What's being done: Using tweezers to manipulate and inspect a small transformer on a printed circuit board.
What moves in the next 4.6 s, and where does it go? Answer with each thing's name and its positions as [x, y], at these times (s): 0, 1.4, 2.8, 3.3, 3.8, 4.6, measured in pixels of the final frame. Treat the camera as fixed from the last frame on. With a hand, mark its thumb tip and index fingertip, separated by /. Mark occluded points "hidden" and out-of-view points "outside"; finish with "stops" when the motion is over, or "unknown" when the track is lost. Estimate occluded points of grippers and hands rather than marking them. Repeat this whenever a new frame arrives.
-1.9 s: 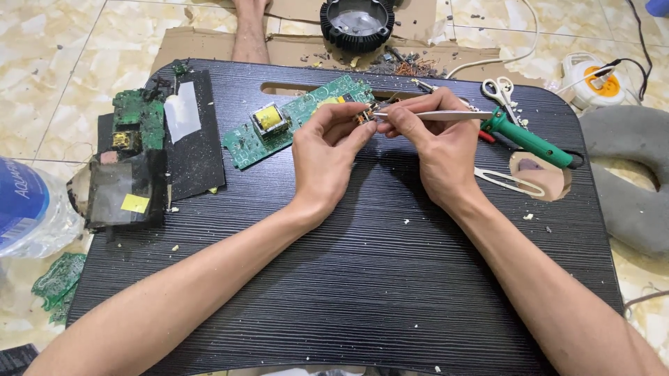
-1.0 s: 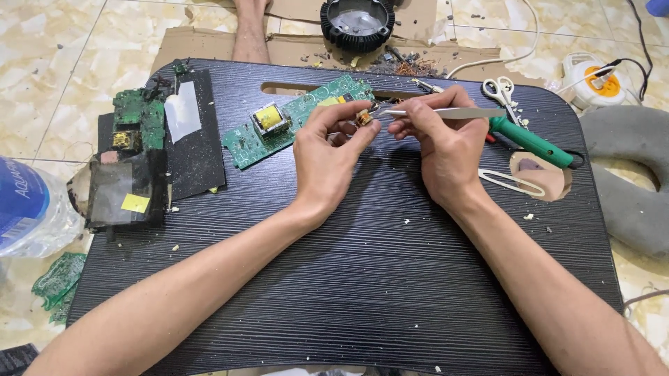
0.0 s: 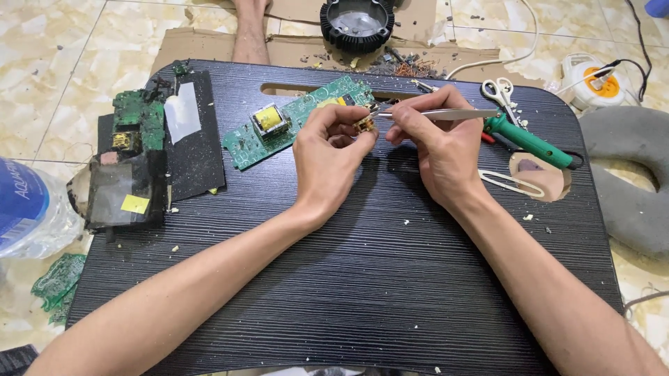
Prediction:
small copper-wound transformer: [365, 124] [386, 109] [379, 116] stops
metal tweezers: [439, 114] [438, 128] [430, 141] stops
right hand: [396, 106]/[410, 109] [400, 97]/[387, 102] [372, 130]/[378, 107] stops

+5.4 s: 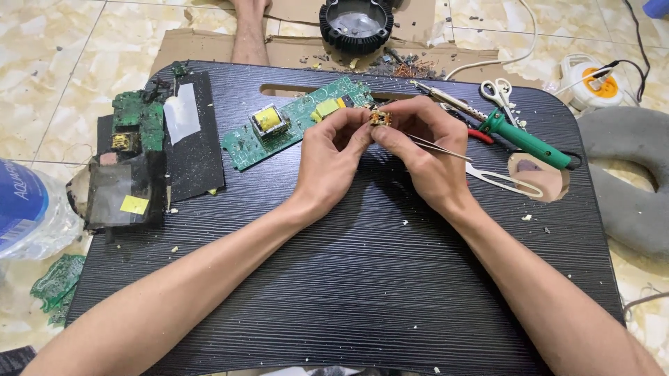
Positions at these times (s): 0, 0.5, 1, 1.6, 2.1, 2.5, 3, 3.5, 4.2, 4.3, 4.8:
small copper-wound transformer: [379, 118] [381, 117] [382, 120] [368, 111] [369, 118] [372, 116] [369, 126] [371, 122] [384, 120] stops
metal tweezers: [429, 145] [430, 144] [432, 138] [447, 117] [434, 122] [438, 114] [434, 117] [432, 124] [446, 127] stops
left hand: [375, 124]/[379, 121] [378, 124]/[380, 119] [379, 134]/[382, 94] [367, 116]/[370, 102] [380, 127]/[370, 104] [385, 128]/[377, 104] [392, 137]/[372, 110] [388, 135]/[364, 126] [390, 135]/[385, 128] [389, 135]/[386, 128] [393, 138]/[379, 110]
right hand: [371, 132]/[378, 111] [370, 131]/[379, 109] [374, 130]/[381, 109] [414, 112]/[421, 105] [393, 122]/[399, 106] [402, 111]/[409, 103] [398, 118]/[401, 115] [384, 120]/[399, 119] [392, 110]/[415, 117] [391, 110]/[414, 117] [393, 114]/[409, 107]

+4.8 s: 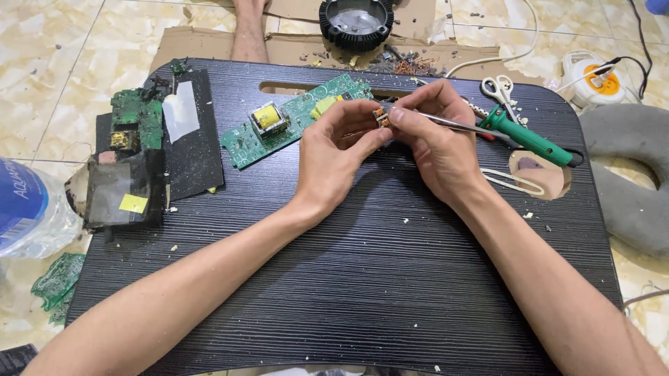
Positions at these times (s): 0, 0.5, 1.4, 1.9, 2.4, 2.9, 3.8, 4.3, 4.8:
metal tweezers: [447, 122] [444, 122] [431, 117] [432, 119] [432, 119] [434, 121] [434, 121] [440, 118] [441, 124]
left hand: [394, 134]/[379, 106] [382, 127]/[372, 98] [371, 128]/[369, 95] [374, 129]/[370, 98] [368, 116]/[372, 100] [366, 118]/[366, 94] [364, 114]/[375, 100] [369, 120]/[378, 103] [364, 114]/[375, 96]
right hand: [393, 109]/[409, 102] [400, 113]/[404, 105] [390, 117]/[406, 114] [388, 116]/[403, 114] [388, 115]/[404, 114] [389, 114]/[402, 115] [387, 112]/[397, 113] [386, 115]/[399, 118] [391, 116]/[405, 121]

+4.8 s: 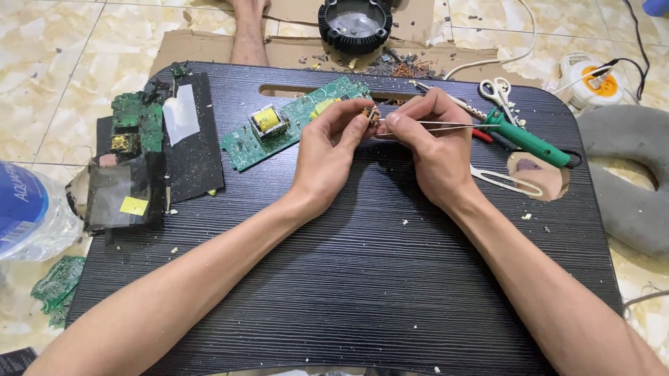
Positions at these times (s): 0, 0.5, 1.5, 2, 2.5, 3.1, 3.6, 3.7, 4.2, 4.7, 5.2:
metal tweezers: [439, 125] [436, 127] [439, 125] [438, 124] [440, 123] [440, 124] [440, 126] [441, 127] [430, 122] [448, 122] [451, 118]
left hand: [362, 116]/[373, 99] [363, 118]/[372, 99] [368, 117]/[379, 102] [380, 128]/[381, 94] [375, 127]/[385, 99] [376, 127]/[385, 102] [375, 132]/[386, 107] [376, 133]/[387, 108] [377, 139]/[386, 115] [380, 129]/[380, 103] [387, 137]/[379, 110]
right hand: [390, 118]/[404, 122] [384, 117]/[398, 121] [392, 118]/[408, 122] [392, 114]/[403, 119] [396, 113]/[408, 118] [393, 114]/[405, 118] [393, 118]/[405, 123] [391, 119]/[403, 124] [389, 121]/[403, 126] [407, 114]/[420, 120] [405, 110]/[416, 116]

